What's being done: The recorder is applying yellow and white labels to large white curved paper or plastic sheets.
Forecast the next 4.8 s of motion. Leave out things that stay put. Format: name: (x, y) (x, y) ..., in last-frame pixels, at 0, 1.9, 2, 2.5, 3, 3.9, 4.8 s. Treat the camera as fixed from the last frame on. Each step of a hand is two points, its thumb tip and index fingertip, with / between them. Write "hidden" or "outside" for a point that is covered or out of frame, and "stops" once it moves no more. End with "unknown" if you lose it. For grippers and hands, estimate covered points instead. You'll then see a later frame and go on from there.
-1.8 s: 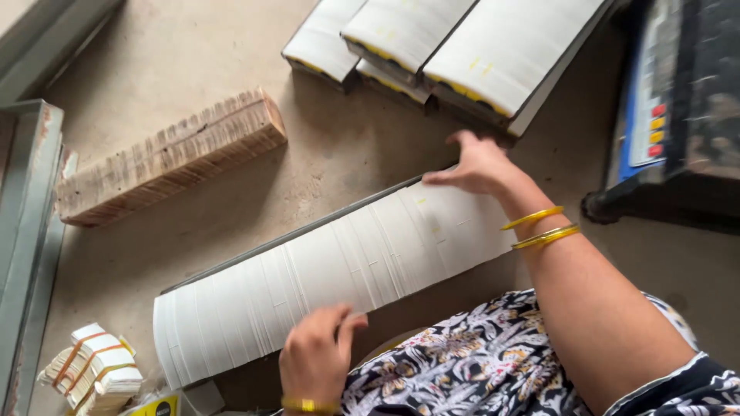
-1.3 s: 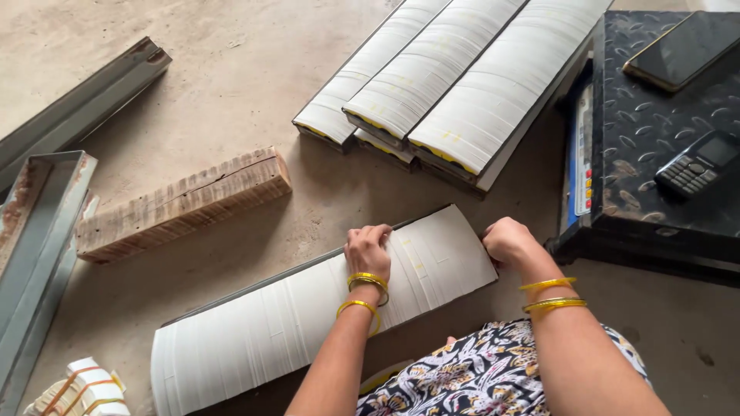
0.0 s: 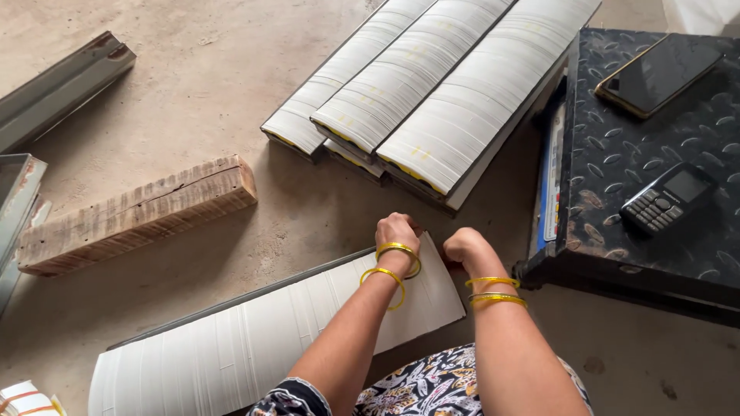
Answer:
rubber-banded bundle of paper blanks: (25, 402) (108, 375) (124, 369) (79, 400) (99, 383) (174, 358) (297, 326)
left hand: (410, 231)/(417, 227) (99, 383)/(88, 370) (111, 380)/(93, 366) (110, 395)/(45, 374) (130, 376)/(81, 359) (204, 373)/(166, 347) (310, 336)/(286, 308)
right hand: (447, 255)/(448, 259) (454, 244)/(486, 238) (454, 247)/(489, 235) (479, 256)/(493, 254) (467, 258)/(471, 244) (463, 256)/(471, 246) (461, 232)/(471, 213)

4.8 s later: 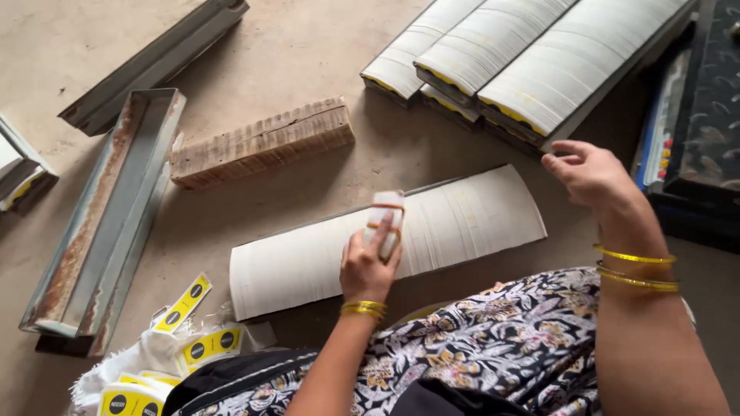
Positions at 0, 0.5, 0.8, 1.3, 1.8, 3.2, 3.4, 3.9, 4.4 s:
rubber-banded bundle of paper blanks: (385, 225) (458, 198) (508, 167) (548, 208) (512, 156) (390, 178) stops
left hand: (395, 237)/(377, 209) (465, 215)/(460, 177) (518, 186)/(521, 149) (544, 224)/(555, 193) (514, 165)/(512, 135) (493, 178)/(497, 172) (500, 177)/(504, 173) (485, 166)/(486, 169) (485, 175)/(488, 171)
right hand: (544, 163)/(555, 150) (567, 145)/(573, 136) (578, 137)/(581, 127) (633, 112)/(631, 100) (648, 108)/(643, 98) (519, 202)/(531, 199) (523, 202)/(531, 198) (520, 206)/(534, 208) (529, 210)/(534, 213)

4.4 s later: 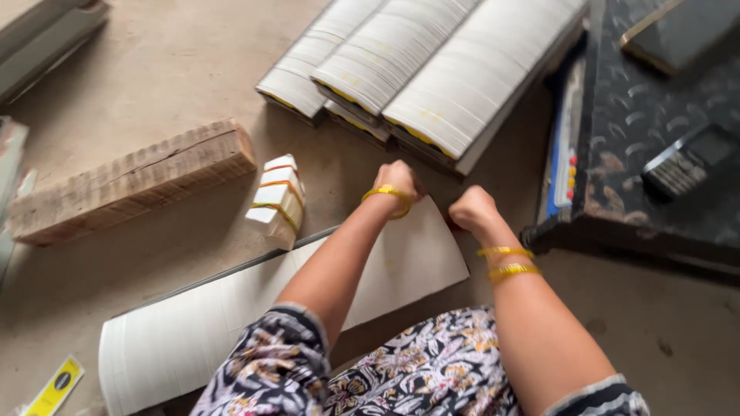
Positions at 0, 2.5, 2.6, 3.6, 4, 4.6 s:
long metal tray packed with white curved paper blanks: (283, 303) (270, 351) (305, 328) (278, 344) stops
left hand: (409, 184)/(412, 178) (132, 360)/(116, 367) (135, 359)/(120, 366) (168, 335)/(140, 317) (269, 316)/(245, 290) (316, 286)/(293, 260)

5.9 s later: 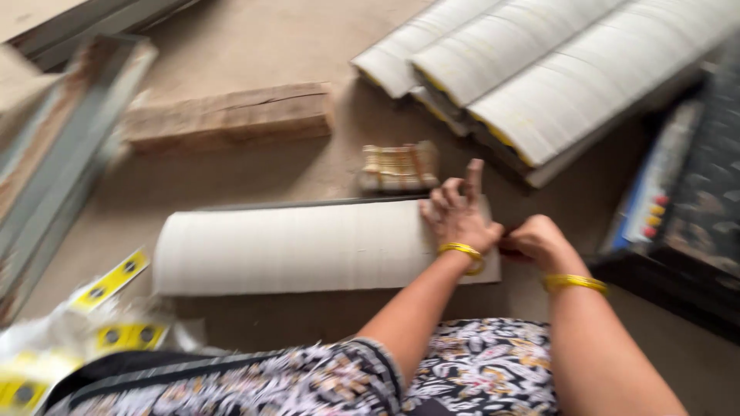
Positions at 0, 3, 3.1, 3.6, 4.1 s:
thin stack of yellow and white labels: hidden (12, 372) (7, 371) outside outside
left hand: (496, 230)/(472, 161) (9, 387)/(19, 356) (5, 381)/(15, 365) outside/(67, 402) outside

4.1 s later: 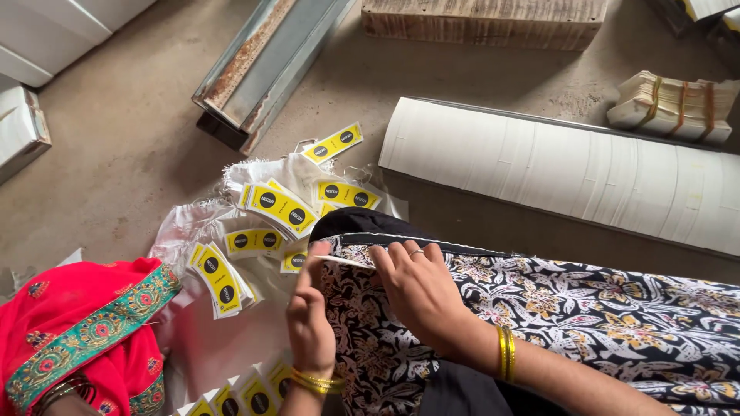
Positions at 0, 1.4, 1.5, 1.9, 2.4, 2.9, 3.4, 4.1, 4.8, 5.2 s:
thin stack of yellow and white labels: (353, 262) outside outside outside outside outside outside outside stops
left hand: (279, 284)/(305, 245) (681, 179)/(689, 123) (726, 183)/(736, 123) outside outside outside outside outside outside outside
right hand: (383, 279)/(378, 261) outside outside outside outside outside outside outside outside outside

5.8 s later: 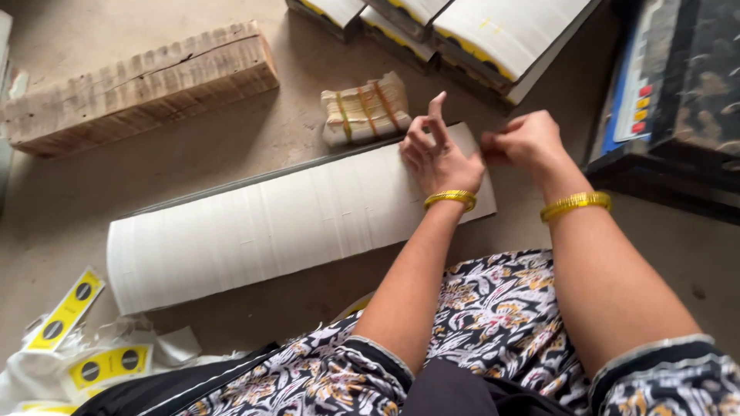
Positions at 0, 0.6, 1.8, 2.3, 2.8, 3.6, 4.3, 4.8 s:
thin stack of yellow and white labels: hidden hidden outside outside outside (601, 349) (581, 344) (572, 315)
left hand: (474, 153)/(435, 95) (476, 157)/(434, 102) outside outside outside (571, 358)/(583, 352) (570, 369)/(553, 305) (529, 299)/(556, 291)

